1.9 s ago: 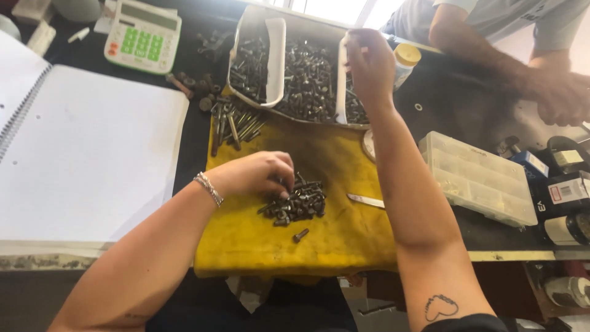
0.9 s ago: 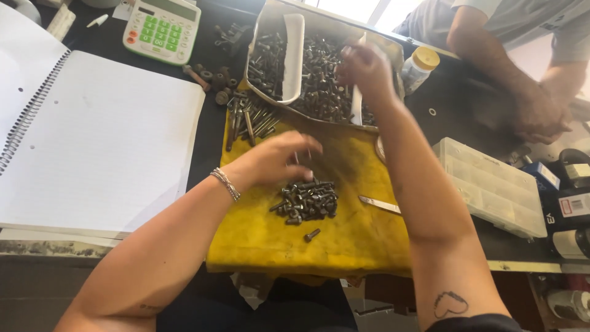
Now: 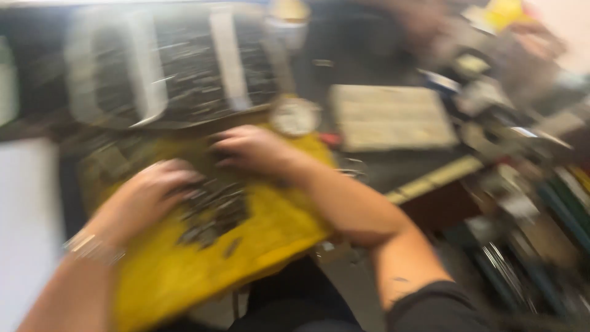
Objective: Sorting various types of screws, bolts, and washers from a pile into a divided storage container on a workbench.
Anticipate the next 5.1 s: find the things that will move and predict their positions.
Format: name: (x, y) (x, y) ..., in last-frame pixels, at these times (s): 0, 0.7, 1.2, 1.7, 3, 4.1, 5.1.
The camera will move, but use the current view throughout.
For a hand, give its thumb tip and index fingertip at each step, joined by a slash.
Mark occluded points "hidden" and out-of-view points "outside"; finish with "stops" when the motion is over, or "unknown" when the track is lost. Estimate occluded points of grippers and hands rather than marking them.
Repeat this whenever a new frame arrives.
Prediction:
thin dark screw: hidden hidden hidden hidden hidden (191, 158) (176, 125)

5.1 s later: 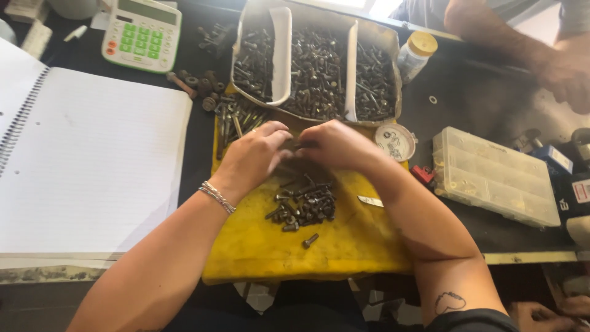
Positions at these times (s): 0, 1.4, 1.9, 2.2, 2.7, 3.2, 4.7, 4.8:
short dark bolt: hidden hidden hidden hidden (310, 187) (312, 157) hidden hidden
left hand: (286, 156)/(286, 139) (296, 149)/(288, 129) (304, 206)/(312, 185) (297, 194)/(307, 178) (284, 189)/(297, 173) (288, 185)/(299, 174) (291, 190)/(303, 173) (293, 192)/(301, 178)
right hand: (302, 158)/(300, 151) (297, 147)/(290, 135) (338, 55)/(328, 55) (323, 163)/(320, 151) (312, 194)/(311, 184) (318, 162)/(318, 153) (341, 62)/(346, 46) (332, 106)/(336, 98)

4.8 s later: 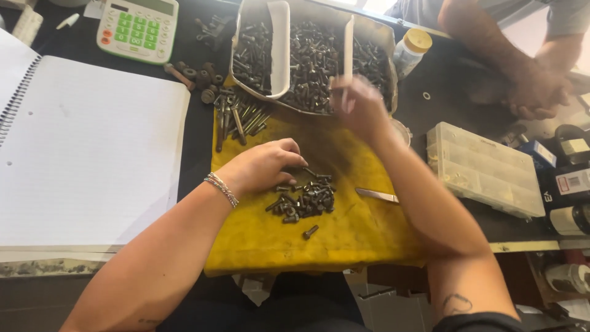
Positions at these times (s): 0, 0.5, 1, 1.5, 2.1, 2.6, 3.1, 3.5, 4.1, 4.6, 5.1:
long thin screw: (310, 172) (303, 159) hidden hidden hidden hidden hidden hidden hidden hidden hidden
small silver screw: hidden hidden hidden (282, 177) (304, 115) hidden hidden hidden hidden hidden hidden
left hand: (291, 184)/(300, 170) (296, 162)/(296, 154) (299, 190)/(304, 171) (283, 199)/(293, 178) (299, 163)/(299, 115) (288, 202)/(296, 187) (295, 182)/(292, 173) (296, 176)/(299, 165) (291, 187)/(294, 187) (301, 170)/(303, 164) (292, 193)/(298, 158)
right hand: (328, 98)/(332, 89) (306, 167)/(306, 157) (316, 82)/(323, 83) (304, 156)/(304, 148) (305, 122)/(305, 117) (315, 132)/(313, 125) (322, 177)/(320, 171) (309, 181)/(306, 157) (356, 30)/(352, 11) (307, 162)/(299, 148) (324, 50)/(342, 15)

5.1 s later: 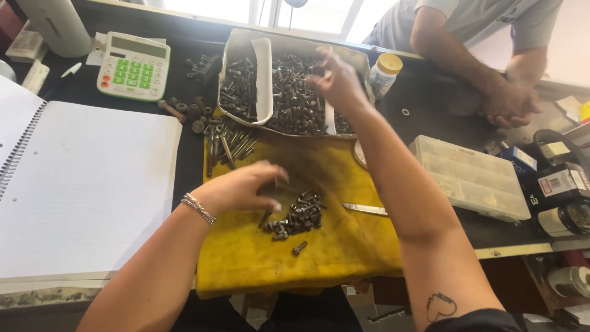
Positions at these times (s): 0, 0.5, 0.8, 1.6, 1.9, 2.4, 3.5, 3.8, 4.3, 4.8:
left hand: (279, 213)/(284, 180) (269, 233)/(272, 217) (268, 229)/(276, 215) (262, 221)/(269, 201) (265, 217)/(273, 200) (263, 209)/(279, 193) (289, 214)/(290, 209) (282, 205)/(282, 202) (282, 209)/(284, 206) (282, 185)/(285, 185)
right hand: (303, 81)/(317, 51) (297, 179)/(294, 172) (291, 189)/(290, 183) (284, 211)/(279, 198) (286, 211)/(276, 204) (313, 65)/(313, 56) (310, 92)/(296, 87) (304, 206)/(297, 192) (300, 165)/(297, 157) (290, 155)/(279, 148)

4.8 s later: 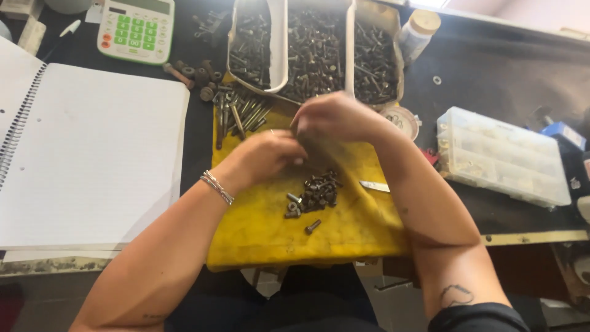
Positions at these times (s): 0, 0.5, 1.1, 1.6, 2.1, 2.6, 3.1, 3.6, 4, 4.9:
left hand: (298, 159)/(301, 159) (289, 141)/(293, 122) (297, 179)/(305, 172) (307, 182)/(302, 173) (312, 177)/(310, 172) (315, 175)/(310, 176) (317, 178)/(310, 172) (316, 176)/(311, 175) (318, 177)/(311, 174) (308, 174)/(307, 165)
right hand: (308, 126)/(296, 118) (304, 150)/(292, 134) (345, 71)/(338, 69) (334, 177)/(329, 167) (333, 164)/(330, 160) (349, 19)/(337, 17) (337, 136)/(331, 129) (342, 137)/(341, 125) (338, 97)/(340, 96) (322, 171)/(317, 160)

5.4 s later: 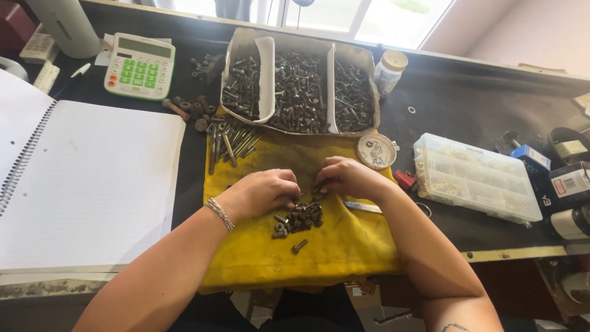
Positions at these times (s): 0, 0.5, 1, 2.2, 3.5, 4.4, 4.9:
left hand: (294, 208)/(291, 198) (293, 200)/(295, 190) (286, 180)/(293, 177) (295, 204)/(294, 202) (285, 202)/(284, 194) (285, 207)/(284, 196) (296, 205)/(293, 201)
right hand: (320, 194)/(316, 185) (316, 156)/(308, 149) (294, 142)/(284, 127) (318, 106)/(309, 101) (316, 129)/(312, 127) (316, 194)/(308, 180) (311, 155)/(311, 150)

